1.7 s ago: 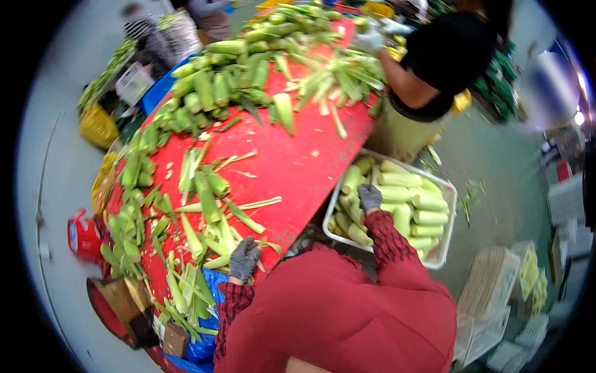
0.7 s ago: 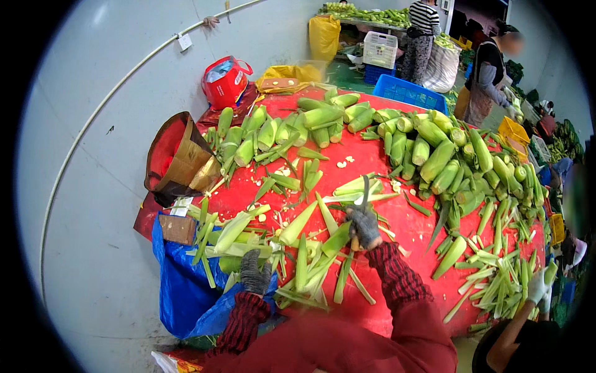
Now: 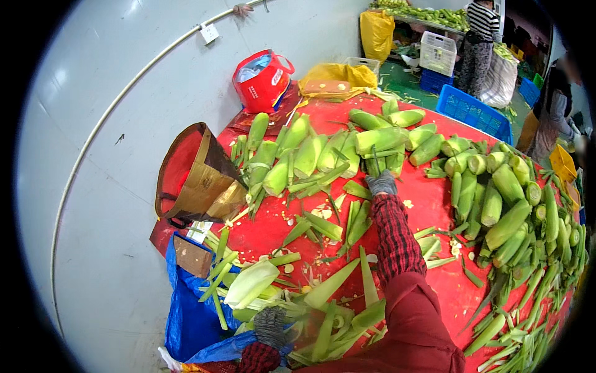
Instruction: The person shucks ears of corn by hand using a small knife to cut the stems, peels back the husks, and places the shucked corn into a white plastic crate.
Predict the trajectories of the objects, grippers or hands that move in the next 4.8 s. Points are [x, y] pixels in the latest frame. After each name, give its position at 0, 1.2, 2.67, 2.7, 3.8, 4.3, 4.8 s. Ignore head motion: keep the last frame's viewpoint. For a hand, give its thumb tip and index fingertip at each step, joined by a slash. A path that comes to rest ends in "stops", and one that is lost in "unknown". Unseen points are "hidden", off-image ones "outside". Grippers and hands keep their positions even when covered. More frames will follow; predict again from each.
small knife: [375, 164] [418, 348] outside [318, 372] [361, 344] [358, 335] [376, 336]
ear of corn: [380, 141] outside [307, 361] [307, 362] outside outside [312, 363]
left hand: [296, 331]/[283, 312] outside/[368, 338] [294, 322]/[319, 316] [295, 323]/[321, 318] [331, 357]/[331, 325] [327, 362]/[332, 329] [334, 343]/[325, 314]
right hand: [367, 178]/[383, 175] [395, 366]/[395, 358] outside/[315, 364] outside/[318, 363] [336, 365]/[346, 352] [346, 353]/[348, 346] [353, 350]/[355, 345]

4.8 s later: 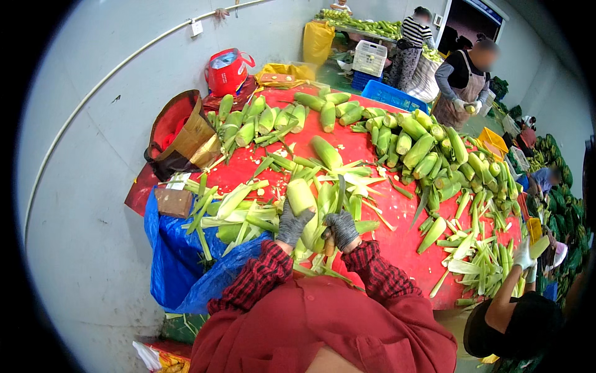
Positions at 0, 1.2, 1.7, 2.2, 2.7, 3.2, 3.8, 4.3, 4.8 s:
small knife: [340, 200] [328, 204] [337, 196] [356, 184] [367, 197] [382, 262] [378, 355] [398, 371] [395, 333]
ear of corn: [304, 211] [305, 227] [310, 225] [301, 215] [300, 222] [337, 274] [352, 339] [396, 350] [396, 346]
left hand: [312, 209]/[300, 193] [311, 219]/[307, 201] [311, 220]/[311, 202] [288, 206]/[297, 199] [287, 203]/[299, 201] [342, 251]/[345, 259] [334, 290]/[334, 291] [330, 283]/[331, 283] [317, 265]/[318, 265]
right hand: [327, 218]/[327, 215] [317, 225]/[325, 225] [325, 217]/[323, 215] [343, 213]/[338, 197] [351, 211]/[359, 204] [353, 270]/[364, 262] [363, 344]/[369, 342] [397, 354]/[399, 361] [384, 325]/[386, 329]

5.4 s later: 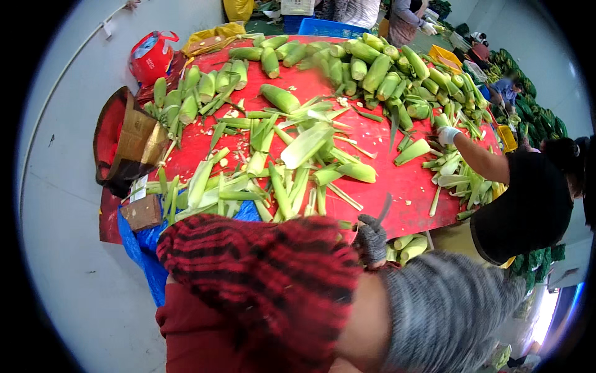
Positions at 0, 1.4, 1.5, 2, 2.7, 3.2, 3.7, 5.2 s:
small knife: [383, 213] [283, 99] [282, 101] [303, 110] [283, 183] [285, 194] [359, 89] [305, 147]
ear of corn: [280, 99] [276, 98] [276, 99] [261, 144] [262, 178] [269, 181] [279, 190] [292, 187]
left hand: [409, 271]/[434, 245] [251, 238]/[240, 233] [252, 239]/[240, 234] [241, 143]/[250, 135] [240, 170]/[252, 160] [247, 172]/[260, 164] [267, 181]/[281, 171] [297, 184]/[284, 172]
right hand: [360, 224]/[357, 218] [281, 111]/[292, 108] [279, 112]/[291, 108] [301, 127]/[288, 130] [290, 181]/[274, 162] [286, 196]/[283, 183] [336, 97]/[337, 101] [304, 170]/[302, 173]

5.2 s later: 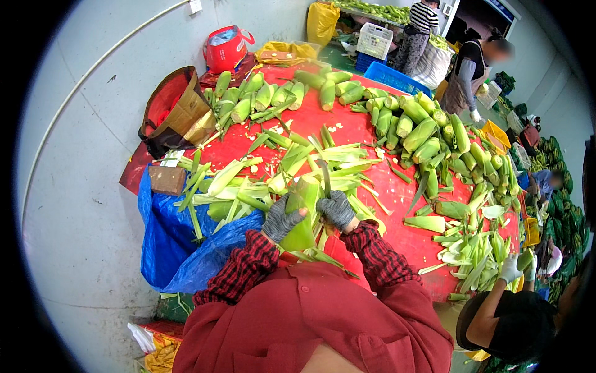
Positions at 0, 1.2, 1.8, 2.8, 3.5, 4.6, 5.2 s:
small knife: [327, 183] hidden [316, 177] [328, 181] [361, 176] [371, 178] [354, 221]
ear of corn: [301, 213] [259, 181] [296, 204] [301, 214] [324, 184] [275, 181] [333, 235]
left hand: [306, 211]/[301, 197] [238, 160]/[251, 157] [301, 187]/[295, 172] [307, 201]/[305, 183] [286, 195]/[259, 166] [239, 159]/[264, 157] [322, 253]/[336, 209]
right hand: [318, 203]/[315, 204] [378, 197]/[378, 196] [307, 202]/[307, 190] [315, 203]/[315, 200] [339, 185]/[338, 188] [353, 191]/[353, 187] [326, 239]/[340, 231]

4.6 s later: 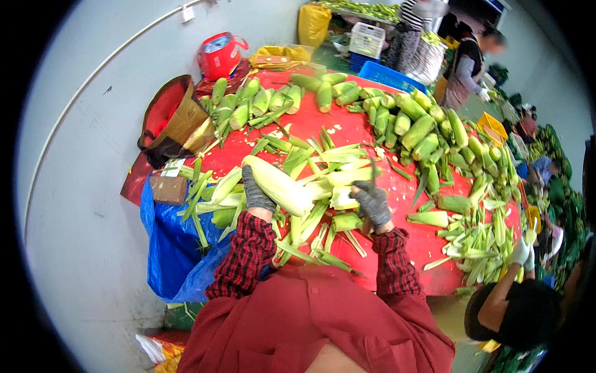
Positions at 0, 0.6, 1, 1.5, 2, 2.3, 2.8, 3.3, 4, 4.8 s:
small knife: [373, 176] [359, 220] [333, 253] [328, 250] [349, 231] [348, 242] [330, 254] hidden hidden hidden
ear of corn: [277, 186] [336, 241] [321, 257] [313, 256] [312, 263] [314, 255] [317, 265] [322, 260] [363, 356] [408, 322]
left hand: [240, 166]/[265, 162] [330, 254]/[341, 210] [328, 270]/[334, 239] [321, 270]/[329, 240] [316, 276]/[327, 247] [320, 269]/[327, 237] [319, 276]/[329, 246] [320, 230]/[325, 218] [339, 264]/[340, 262] [322, 251]/[324, 249]
right hand: [357, 191]/[356, 187] [334, 240]/[346, 231] [342, 264]/[351, 241] [340, 258]/[343, 233] [352, 244]/[354, 224] [349, 251]/[356, 231] [346, 251]/[349, 230] [308, 282]/[328, 258] [345, 349]/[344, 349] [385, 317]/[400, 329]

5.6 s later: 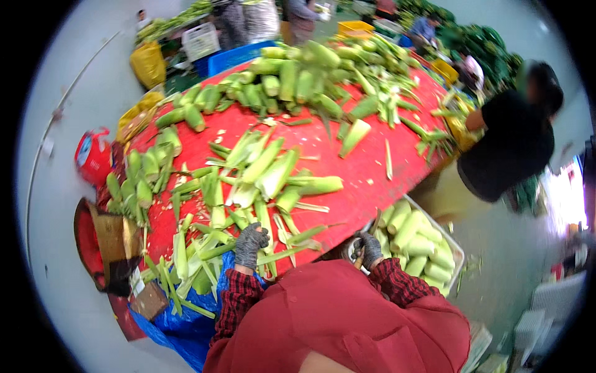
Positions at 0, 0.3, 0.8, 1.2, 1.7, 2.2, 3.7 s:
small knife: [373, 228] [341, 132] [348, 166] hidden hidden hidden hidden
large bunch of corn husks: [263, 171] [263, 171] [263, 171] [261, 180] [222, 165] [178, 323] hidden
small bunch of corn husks: [194, 256] [194, 256] [194, 256] [194, 256] [194, 256] [194, 256] [157, 303]
left hand: [258, 228]/[259, 225] [234, 236]/[236, 232] [196, 191]/[184, 193] [234, 170]/[223, 169] [217, 174]/[208, 168] [199, 334]/[182, 332] [159, 299]/[155, 293]
right hand: [362, 230]/[355, 233] [329, 143]/[327, 145] [341, 175]/[345, 178] [288, 176]/[296, 170] [228, 172]/[224, 170] [189, 327]/[176, 308] [167, 307]/[157, 296]

